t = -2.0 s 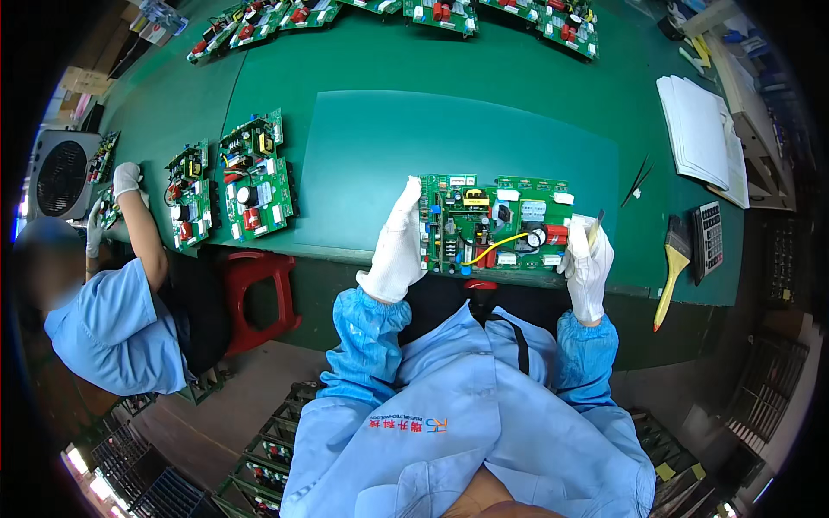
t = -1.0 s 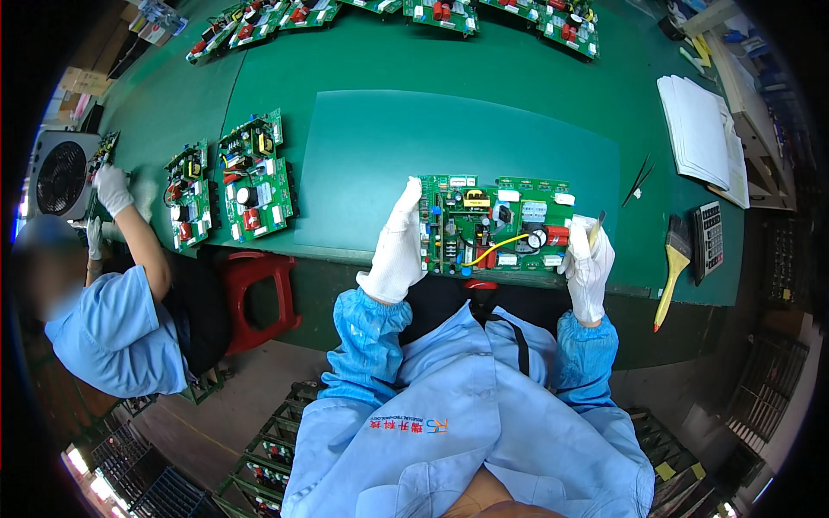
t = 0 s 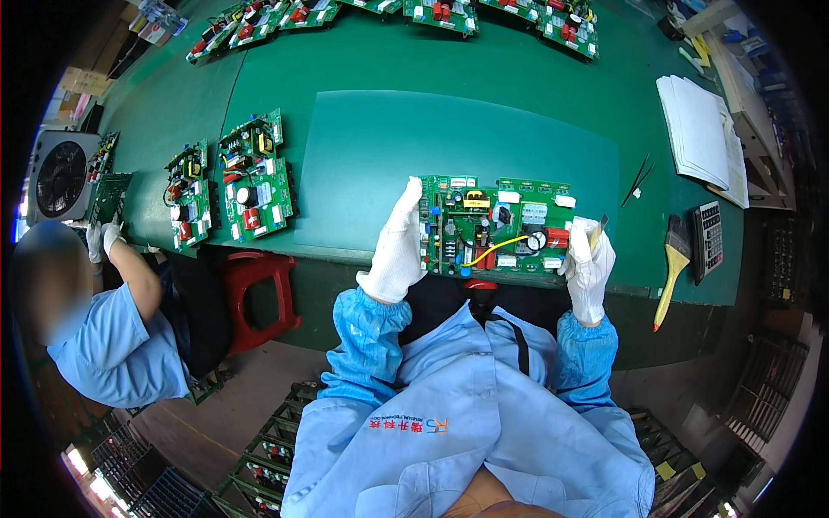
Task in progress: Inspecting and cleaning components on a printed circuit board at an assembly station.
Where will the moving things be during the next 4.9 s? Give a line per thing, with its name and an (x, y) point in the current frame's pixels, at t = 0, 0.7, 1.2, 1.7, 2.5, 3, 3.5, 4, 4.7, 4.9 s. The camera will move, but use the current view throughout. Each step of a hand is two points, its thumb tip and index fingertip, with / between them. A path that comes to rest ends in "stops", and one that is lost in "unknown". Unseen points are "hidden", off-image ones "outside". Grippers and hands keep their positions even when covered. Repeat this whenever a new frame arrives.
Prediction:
small wooden-handled brush: (596, 234) (597, 236) (596, 236) (594, 235) (594, 231) (595, 230) (596, 229) (596, 230) (577, 226) (577, 224)
left hand: (411, 176)/(455, 180) (413, 178)/(453, 179) (408, 178)/(444, 176) (404, 177)/(435, 172) (408, 178)/(437, 172) (409, 179)/(443, 173) unknown
right hand: (576, 230)/(567, 228) (577, 231)/(568, 229) (578, 233)/(566, 230) (578, 232)/(564, 230) (575, 230)/(563, 224) (578, 227)/(566, 223) (577, 226)/(567, 222) (579, 226)/(567, 224) (560, 220)/(554, 221) (558, 224)/(554, 222)

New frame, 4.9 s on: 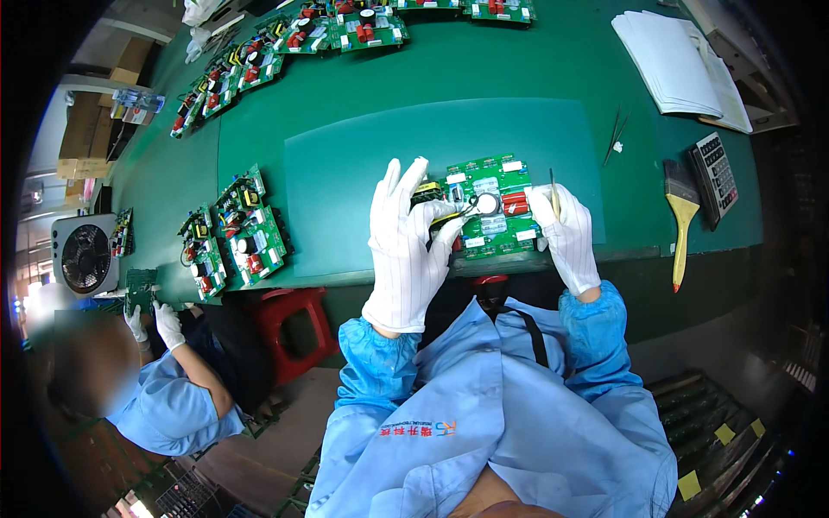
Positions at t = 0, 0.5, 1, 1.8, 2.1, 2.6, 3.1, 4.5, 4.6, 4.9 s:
small wooden-handled brush: (554, 197) (555, 198) (558, 202) (599, 214) (516, 266) (523, 257) (512, 263) (528, 252) (529, 252) (527, 260)
left hand: (452, 221)/(445, 206) (406, 226)/(403, 220) (382, 235)/(404, 238) (423, 269)/(427, 277) (454, 281)/(454, 287) (465, 284)/(455, 275) (465, 272)/(458, 254) (480, 272)/(470, 272) stops
right hand: (532, 202)/(532, 201) (535, 195)/(531, 201) (539, 193)/(536, 202) (579, 194)/(571, 184) (476, 270)/(470, 252) (491, 258)/(485, 250) (481, 258)/(502, 261) (498, 248)/(508, 250) (500, 245)/(508, 248) (493, 251)/(491, 241)

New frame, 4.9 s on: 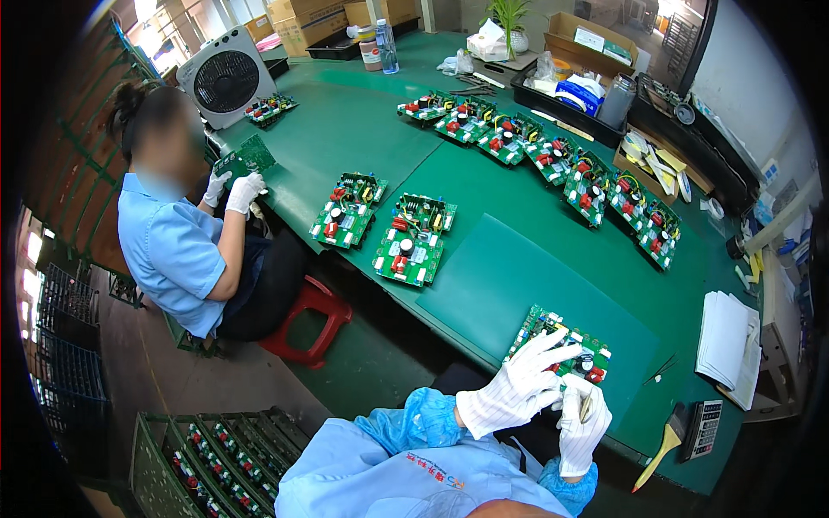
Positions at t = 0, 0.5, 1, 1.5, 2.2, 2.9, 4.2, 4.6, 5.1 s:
small wooden-handled brush: (584, 407) (586, 408) (590, 410) (597, 401) (605, 399) hidden (564, 382) stops
left hand: (559, 395)/(548, 391) (560, 398)/(554, 389) (561, 395)/(564, 378) (566, 393)/(555, 388) (570, 395)/(560, 390) (557, 382)/(548, 388) (547, 380)/(547, 374) (540, 383)/(540, 376) (548, 381)/(546, 378)
right hand: (570, 389)/(571, 383) (575, 392)/(571, 397) (580, 391)/(574, 398) (585, 384)/(578, 395) (592, 383)/(588, 390) (588, 394)/(599, 370) (561, 393)/(581, 370) stops

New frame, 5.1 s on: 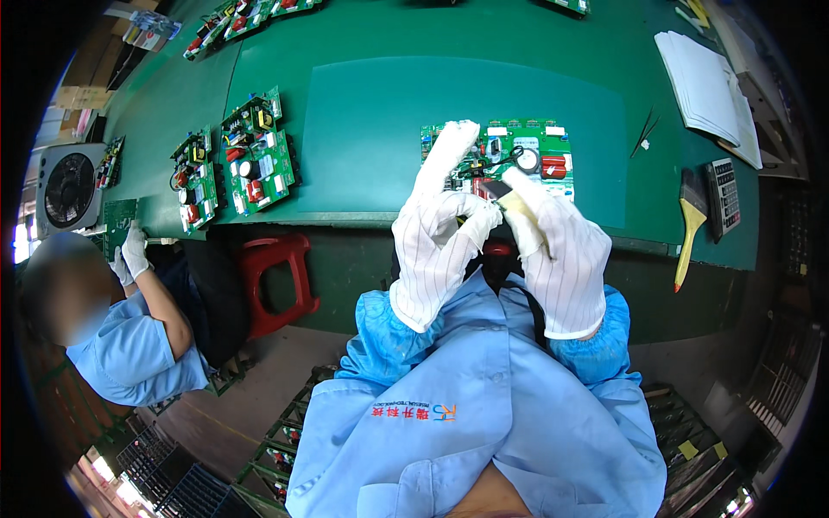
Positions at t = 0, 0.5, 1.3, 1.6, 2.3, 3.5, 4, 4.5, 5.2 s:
small wooden-handled brush: (513, 202) (636, 196) (602, 177) (606, 183) (609, 188) stops
left hand: (489, 216)/(486, 213) (394, 209)/(438, 169) (388, 161)/(408, 128) (382, 157)/(405, 126) (374, 160)/(404, 128) (375, 162)/(403, 130) (372, 164)/(402, 131) stops
right hand: (513, 217)/(520, 180) (601, 176)/(614, 153) (586, 169)/(569, 166) (588, 173)/(573, 166) (589, 178)/(578, 169) (588, 182)/(577, 171) stops

